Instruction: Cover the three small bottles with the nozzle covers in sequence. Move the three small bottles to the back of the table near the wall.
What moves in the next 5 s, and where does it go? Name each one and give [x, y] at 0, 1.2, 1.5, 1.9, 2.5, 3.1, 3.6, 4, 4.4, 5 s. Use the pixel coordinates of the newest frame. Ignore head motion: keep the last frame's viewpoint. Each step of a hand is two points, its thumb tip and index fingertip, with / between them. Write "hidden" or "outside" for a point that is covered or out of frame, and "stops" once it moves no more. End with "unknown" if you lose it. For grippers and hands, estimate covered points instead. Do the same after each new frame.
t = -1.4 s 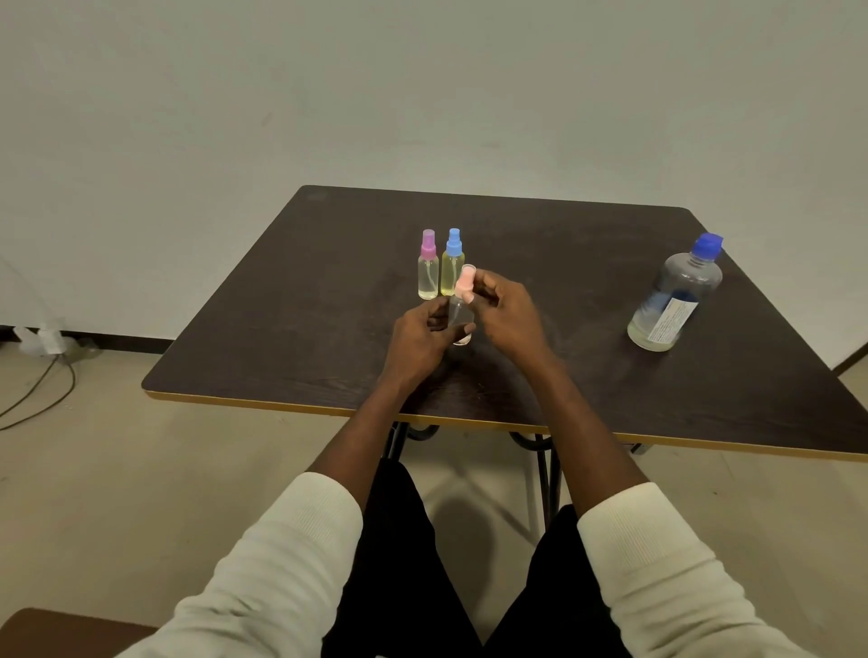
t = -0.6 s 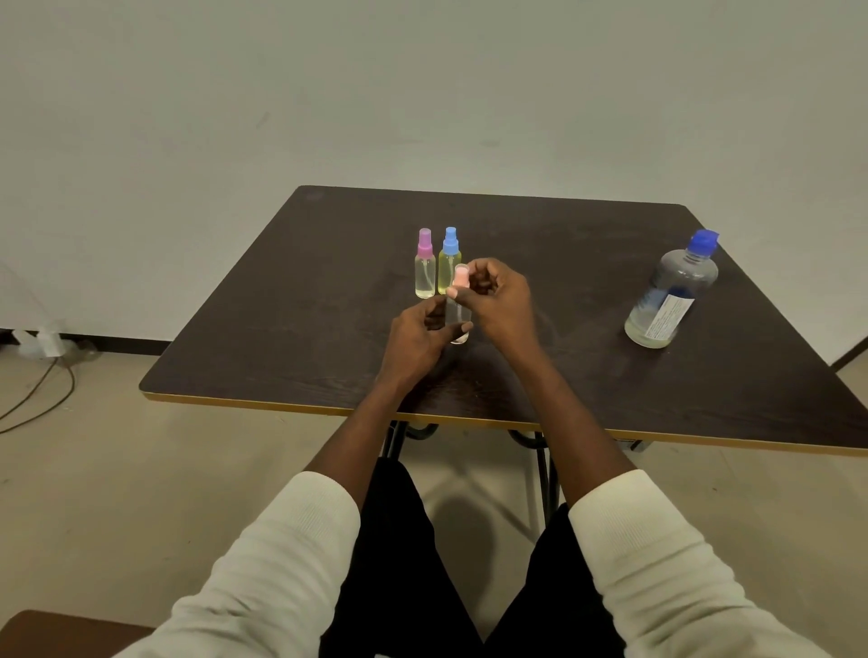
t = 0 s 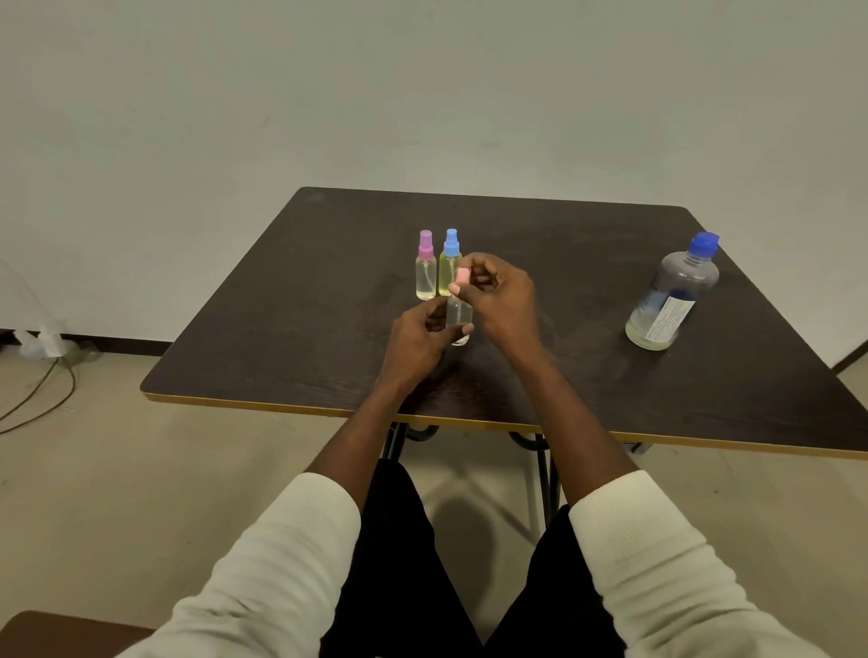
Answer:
small clear spray bottle with peach nozzle: [460, 309] [459, 309] [459, 310] [459, 310] [459, 311] [459, 309] [388, 273] [395, 270] stops
left hand: [470, 325]/[460, 302] [469, 325]/[458, 302] [469, 323]/[457, 303] [470, 324]/[461, 303] [471, 324]/[462, 306] [470, 332]/[459, 306] [403, 292]/[380, 275] [407, 286]/[388, 266] [412, 287]/[389, 264] [474, 310]/[469, 310]
right hand: [455, 286]/[457, 270] [456, 288]/[459, 271] [454, 282]/[461, 256] [458, 289]/[458, 267] [462, 293]/[458, 272] [476, 284]/[485, 269] [475, 309]/[463, 298] [478, 311]/[461, 301] [476, 310]/[460, 303] [516, 309]/[512, 304]

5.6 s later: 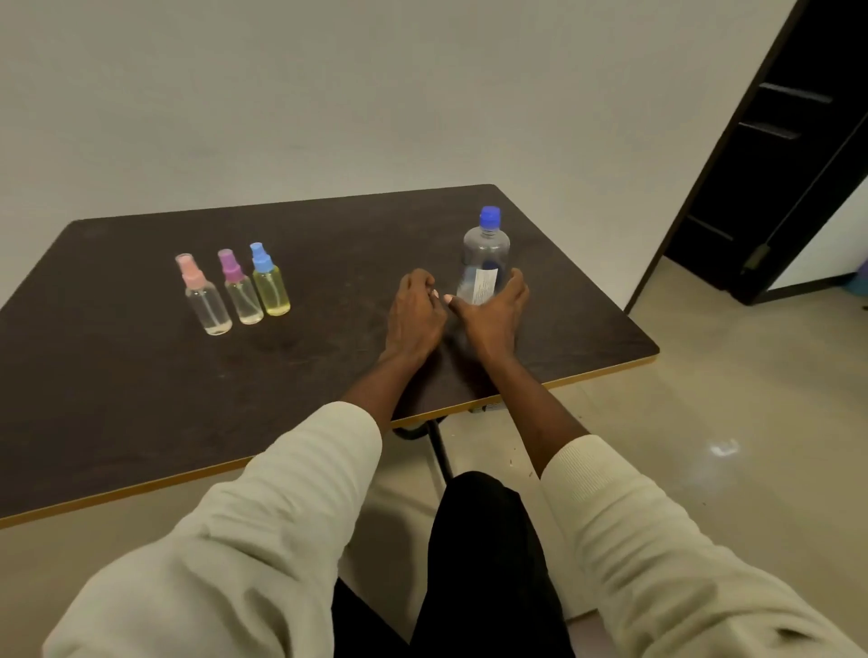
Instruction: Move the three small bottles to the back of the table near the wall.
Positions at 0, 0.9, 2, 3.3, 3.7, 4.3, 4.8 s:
small spray bottle with purple nozzle: [241, 290] [241, 290] [241, 290] [241, 286] [266, 273] [286, 216] [289, 184]
small yellowish spray bottle with blue nozzle: [270, 282] [270, 282] [270, 282] [268, 279] [294, 264] [323, 210] [311, 181]
large clear bottle with blue cap: [483, 265] [483, 176] [476, 161] stops
left hand: [432, 294]/[433, 289] [441, 229]/[428, 226] [432, 229]/[427, 242] [265, 306]/[254, 294] [285, 282]/[276, 281] [296, 226]/[291, 225] [294, 196]/[292, 201]
right hand: [448, 295]/[512, 271] [465, 200]/[488, 185] [448, 253]/[462, 230] [262, 303]/[263, 281] [291, 286]/[293, 271] [322, 228]/[321, 222] [307, 195]/[313, 196]

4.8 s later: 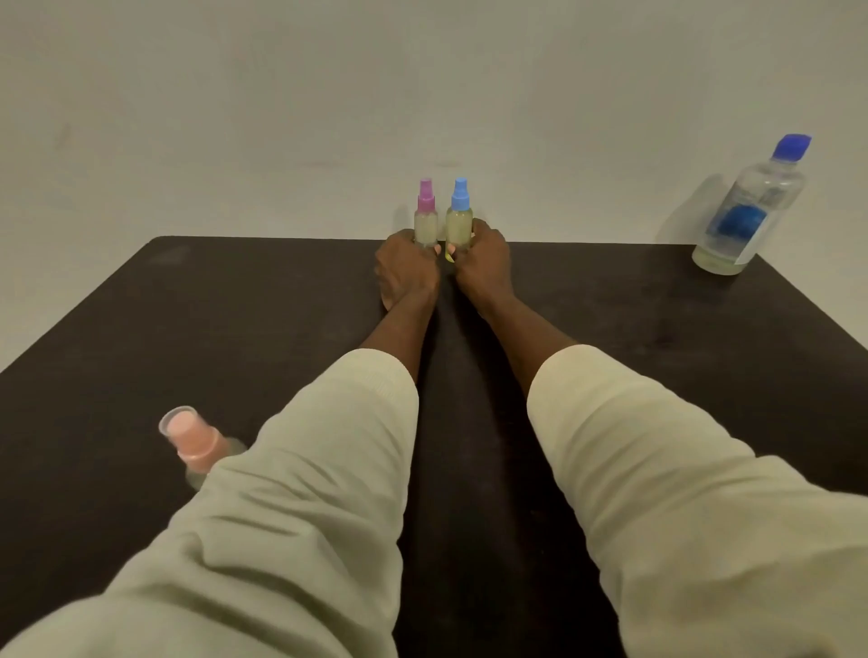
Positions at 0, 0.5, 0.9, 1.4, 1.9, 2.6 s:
small clear spray bottle with peach nozzle: [210, 459] [210, 459] [210, 459] [210, 459] [229, 460] [377, 247]
left hand: [429, 240]/[424, 245] [427, 256]/[420, 253] [435, 330]/[445, 327] [400, 457]/[402, 456] [250, 510]/[221, 481] [390, 270]/[376, 263]
right hand: [448, 240]/[455, 241] [448, 249]/[468, 243] [447, 285]/[451, 285] [453, 417]/[456, 419] [371, 454]/[411, 378] [394, 405]/[434, 336]

